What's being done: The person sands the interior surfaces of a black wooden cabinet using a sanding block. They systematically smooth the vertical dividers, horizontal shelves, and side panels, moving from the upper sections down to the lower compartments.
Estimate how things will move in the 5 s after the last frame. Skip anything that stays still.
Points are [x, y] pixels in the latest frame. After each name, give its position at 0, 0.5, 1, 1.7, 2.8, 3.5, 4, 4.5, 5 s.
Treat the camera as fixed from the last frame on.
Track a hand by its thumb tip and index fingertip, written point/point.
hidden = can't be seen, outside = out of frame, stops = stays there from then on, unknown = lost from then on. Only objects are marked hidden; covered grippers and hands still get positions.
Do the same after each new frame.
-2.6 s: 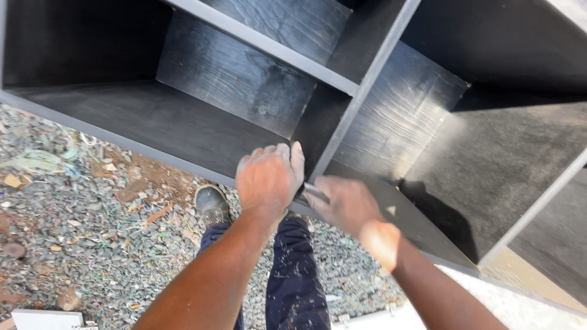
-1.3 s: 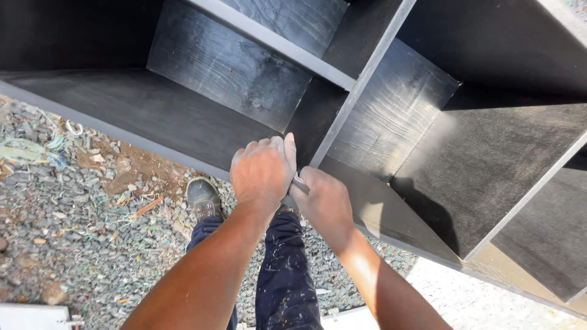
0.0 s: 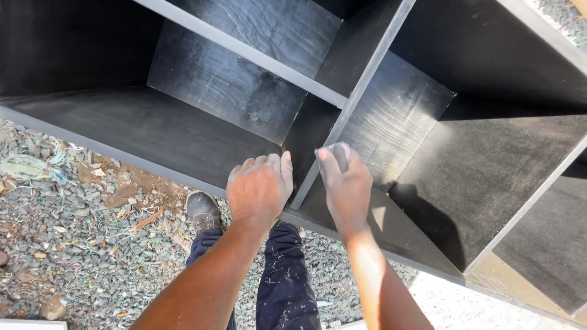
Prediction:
folded gray sandpaper: [338, 158] [323, 163] [345, 127] [325, 180] [339, 152] [319, 185] [340, 146] [326, 158] [307, 199]
right hand: [322, 148]/[329, 160] [313, 156]/[322, 162] [327, 132]/[352, 138] [309, 180]/[322, 188] [323, 151]/[333, 156] [305, 190]/[319, 195] [329, 141]/[334, 153] [316, 157]/[328, 166] [296, 205]/[317, 211]

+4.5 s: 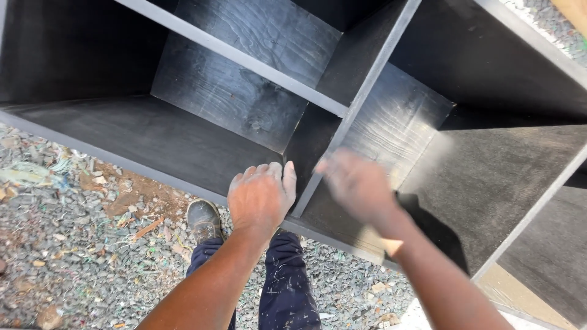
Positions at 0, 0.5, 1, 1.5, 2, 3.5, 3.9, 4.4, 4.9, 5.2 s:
folded gray sandpaper: [328, 166] [309, 206] [312, 212] [295, 225] [340, 183] [342, 144] [357, 120] [384, 74] [400, 51] [406, 35]
left hand: [291, 166]/[276, 185] [291, 163]/[277, 184] [290, 163]/[276, 185] [285, 172]/[277, 190] [314, 189]/[283, 187] [331, 132]/[335, 132] [357, 67]/[328, 83] [357, 48]/[330, 79] [343, 59]/[327, 85] [342, 61]/[329, 83]
right hand: [318, 165]/[330, 174] [298, 212]/[319, 218] [299, 218]/[318, 224] [315, 238]/[299, 218] [350, 178]/[345, 184] [350, 132]/[341, 133] [366, 102]/[351, 108] [395, 54]/[368, 74] [407, 27]/[388, 44] [412, 15]/[405, 24]

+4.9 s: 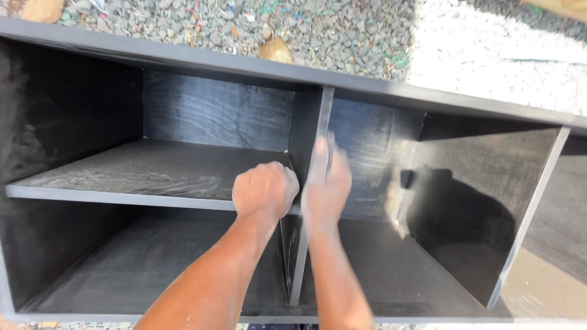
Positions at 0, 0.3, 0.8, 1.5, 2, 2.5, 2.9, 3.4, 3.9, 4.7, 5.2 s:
folded gray sandpaper: [326, 156] [326, 141] [317, 206] [311, 188] [327, 126] [324, 168] [324, 122] [324, 122] [324, 120] [310, 196] [331, 106]
left hand: [282, 169]/[278, 192] [282, 171]/[279, 189] [287, 173]/[281, 189] [288, 165]/[280, 185] stops
right hand: [321, 142]/[315, 147] [322, 130]/[324, 126] [314, 197]/[307, 197] [314, 169]/[300, 180] [330, 108]/[314, 130] [318, 151]/[308, 163] [330, 93]/[318, 111] [331, 90]/[318, 120] [332, 97]/[318, 122] [312, 168]/[300, 184] [328, 87]/[325, 101]

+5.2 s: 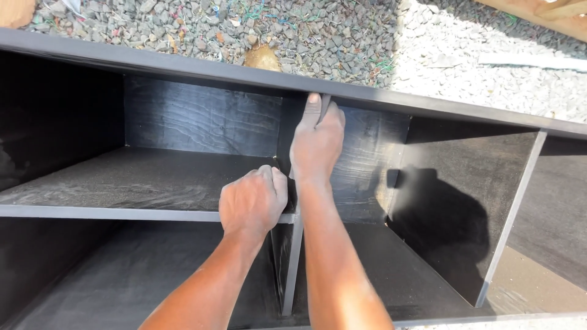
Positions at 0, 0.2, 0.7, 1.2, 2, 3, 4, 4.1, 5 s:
folded gray sandpaper: [319, 115] [311, 149] [317, 160] [309, 147] [318, 116] [314, 119] [311, 115] [316, 126] [319, 113]
right hand: [316, 97]/[313, 109] [311, 120]/[303, 132] [319, 138]/[318, 142] [303, 153]/[313, 123] [315, 120]/[313, 100] [318, 127]/[317, 104] [315, 125]/[312, 98] [320, 133]/[315, 111] [329, 117]/[312, 102]

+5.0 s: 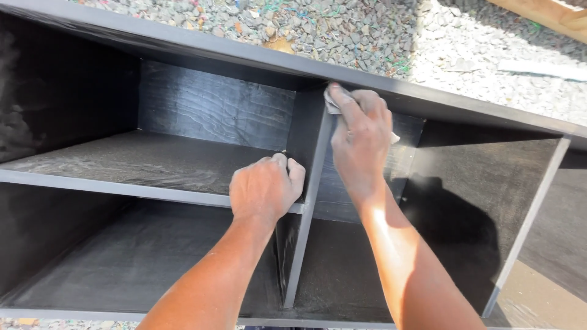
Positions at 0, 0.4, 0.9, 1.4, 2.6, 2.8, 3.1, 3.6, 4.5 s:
folded gray sandpaper: [338, 104] [335, 102] [327, 134] [335, 111] [353, 184] [342, 200] [308, 226] [315, 197] [327, 144]
right hand: [348, 108]/[331, 91] [342, 107]/[331, 89] [336, 141]/[324, 123] [349, 118]/[331, 98] [328, 173]/[346, 155] [328, 168]/[329, 180] [308, 194]/[312, 193] [315, 165]/[319, 165] [327, 110]/[331, 119]

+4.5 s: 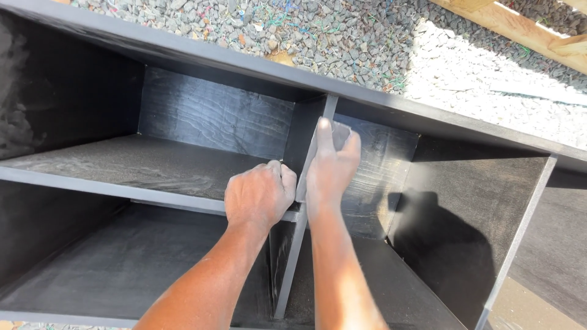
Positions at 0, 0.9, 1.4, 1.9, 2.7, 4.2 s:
folded gray sandpaper: [325, 152] [331, 166] [334, 150] [309, 226] [319, 184] [334, 116]
right hand: [325, 119]/[329, 128] [323, 142]/[327, 153] [330, 128]/[337, 132] [313, 200]/[311, 210] [316, 163]/[323, 155] [335, 102]/[321, 112]

